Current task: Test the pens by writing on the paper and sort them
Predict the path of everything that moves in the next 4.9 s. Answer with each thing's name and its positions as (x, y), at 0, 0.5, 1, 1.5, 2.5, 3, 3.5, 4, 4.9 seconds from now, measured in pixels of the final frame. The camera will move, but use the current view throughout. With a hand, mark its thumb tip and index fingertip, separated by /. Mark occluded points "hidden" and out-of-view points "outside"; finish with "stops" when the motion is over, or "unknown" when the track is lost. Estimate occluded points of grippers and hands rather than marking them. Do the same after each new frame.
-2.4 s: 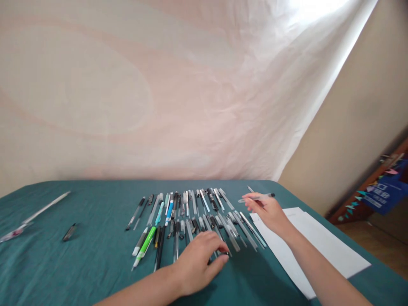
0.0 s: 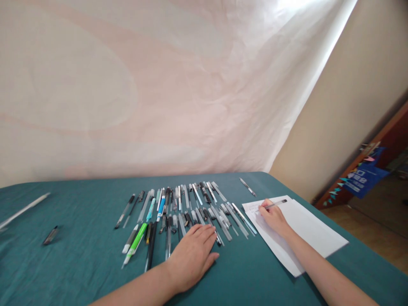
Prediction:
clear gel pen with black end: (271, 206) (265, 206) hidden hidden (267, 210) (276, 217) (273, 222) (271, 222) (230, 210)
clear pen cap: hidden hidden hidden (220, 188) (196, 217) (203, 221) (204, 222) (205, 222) (199, 214)
left hand: (219, 255)/(223, 237) (219, 258)/(221, 238) (210, 242)/(210, 232) (205, 233)/(208, 228) (201, 216)/(200, 222) (205, 219)/(204, 224) (206, 220)/(205, 226) (206, 221)/(206, 226) (196, 212)/(198, 214)
right hand: (261, 207)/(263, 212) (258, 200)/(253, 198) (216, 184)/(218, 180) (223, 188)/(221, 182) (253, 205)/(248, 205) (263, 213)/(262, 214) (261, 218)/(257, 217) (259, 218)/(255, 220) (222, 206)/(224, 214)

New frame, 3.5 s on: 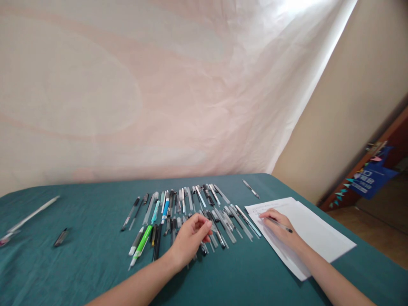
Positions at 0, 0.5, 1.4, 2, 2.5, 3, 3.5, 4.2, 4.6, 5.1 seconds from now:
clear gel pen with black end: (277, 224) (276, 224) (230, 211) (227, 220) (223, 220) (212, 223) (211, 224) (228, 197) (245, 189) (245, 188)
clear pen cap: (209, 224) (210, 223) (203, 216) (208, 222) (206, 221) (200, 221) (200, 220) (216, 186) (240, 182) (241, 182)
left hand: (211, 221)/(210, 227) (211, 222)/(210, 227) (201, 213)/(203, 216) (209, 221)/(212, 223) (208, 222)/(210, 224) (209, 224)/(207, 224) (208, 223)/(207, 222) (199, 215)/(196, 204) (204, 224)/(207, 219) (205, 224)/(208, 221)
right hand: (265, 220)/(261, 219) (263, 220)/(259, 222) (226, 208)/(228, 216) (222, 217)/(224, 225) (228, 212)/(222, 221) (230, 213)/(225, 226) (231, 214)/(224, 225) (238, 203)/(235, 206) (250, 192)/(252, 195) (251, 193)/(254, 196)

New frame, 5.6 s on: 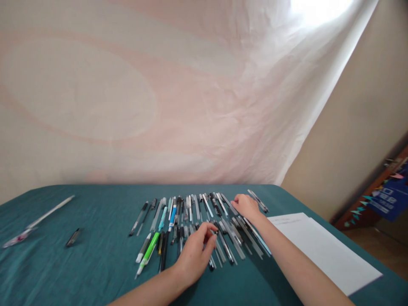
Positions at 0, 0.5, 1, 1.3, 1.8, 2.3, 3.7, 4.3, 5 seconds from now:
clear gel pen barrel: (229, 204) (230, 199) (215, 205) (198, 214) (188, 212) (174, 199) (184, 207) (196, 214) (194, 214)
thin ink refill: hidden hidden hidden (203, 216) (200, 229) (211, 223) (227, 210) (224, 210) hidden
left hand: (215, 236)/(218, 233) (215, 238)/(218, 237) (212, 222)/(211, 217) (212, 221)/(212, 215) (199, 205)/(199, 211) (175, 193)/(176, 194) (188, 204)/(187, 205) (199, 212)/(200, 212) (197, 215)/(199, 212)
right hand: (233, 202)/(236, 203) (234, 206)/(234, 204) (219, 211)/(219, 214) (207, 230)/(208, 233) (207, 243)/(209, 240) (221, 233)/(222, 233) (228, 213)/(225, 216) (233, 193)/(222, 200) (222, 199)/(224, 202)

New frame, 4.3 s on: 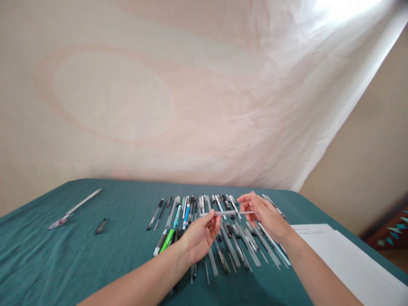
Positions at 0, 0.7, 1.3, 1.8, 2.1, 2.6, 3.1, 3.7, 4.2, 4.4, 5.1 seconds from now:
small black pen end plug: hidden (237, 203) (239, 221) (239, 221) (240, 221) (238, 222) hidden hidden hidden hidden hidden
left hand: (214, 212)/(216, 213) (212, 215)/(214, 212) (215, 220)/(214, 217) stops
right hand: (251, 195)/(239, 201) (235, 201)/(238, 204) (242, 222)/(238, 219) (242, 225)/(240, 220) (242, 224)/(240, 221) (241, 224)/(238, 221) (241, 224)/(239, 230) (238, 226)/(237, 228) (240, 225)/(239, 231) (240, 224)/(240, 236) (239, 225)/(241, 231)

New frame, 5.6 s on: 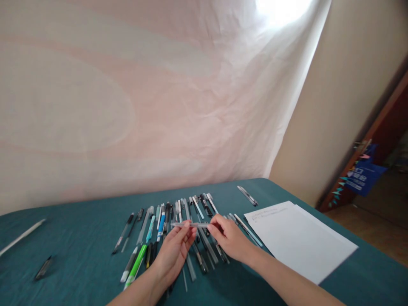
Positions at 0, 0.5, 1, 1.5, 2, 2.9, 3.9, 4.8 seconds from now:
clear gel pen barrel: (191, 224) (193, 227) (192, 226) (190, 227) (207, 245) (276, 211) stops
small black pen end plug: hidden hidden hidden hidden (226, 257) (289, 207) stops
left hand: (189, 226)/(190, 222) (189, 226)/(190, 223) (189, 226)/(189, 223) (188, 226)/(188, 224) (200, 237)/(204, 237) (209, 259)/(215, 255) (212, 262)/(219, 247) (213, 262)/(220, 251)
right hand: (211, 225)/(212, 232) (213, 224)/(215, 232) (213, 220)/(212, 236) (210, 225)/(214, 242) (203, 254)/(194, 232) (265, 214)/(266, 219) stops

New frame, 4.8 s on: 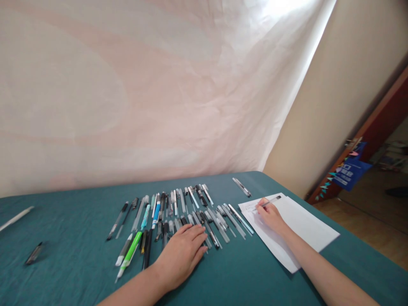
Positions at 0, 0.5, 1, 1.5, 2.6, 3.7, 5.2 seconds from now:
clear gel pen barrel: (266, 202) (273, 205) (234, 191) hidden (202, 222) (208, 225) (204, 236)
small black pen end plug: (279, 197) (285, 205) (238, 196) hidden (211, 241) (226, 232) (220, 250)
clear pen cap: hidden hidden hidden (205, 187) (185, 211) (182, 215) (183, 219)
left hand: (205, 248)/(212, 238) (204, 250)/(211, 238) (201, 248)/(205, 239) (194, 241)/(198, 232) (183, 212)/(188, 215) (179, 211)/(179, 212) (191, 223)/(184, 217)
right hand: (258, 207)/(259, 210) (260, 202)/(258, 204) (226, 190)/(225, 189) (204, 184)/(205, 182) (186, 219)/(187, 212) (197, 216)/(191, 221) (193, 226)/(188, 223)

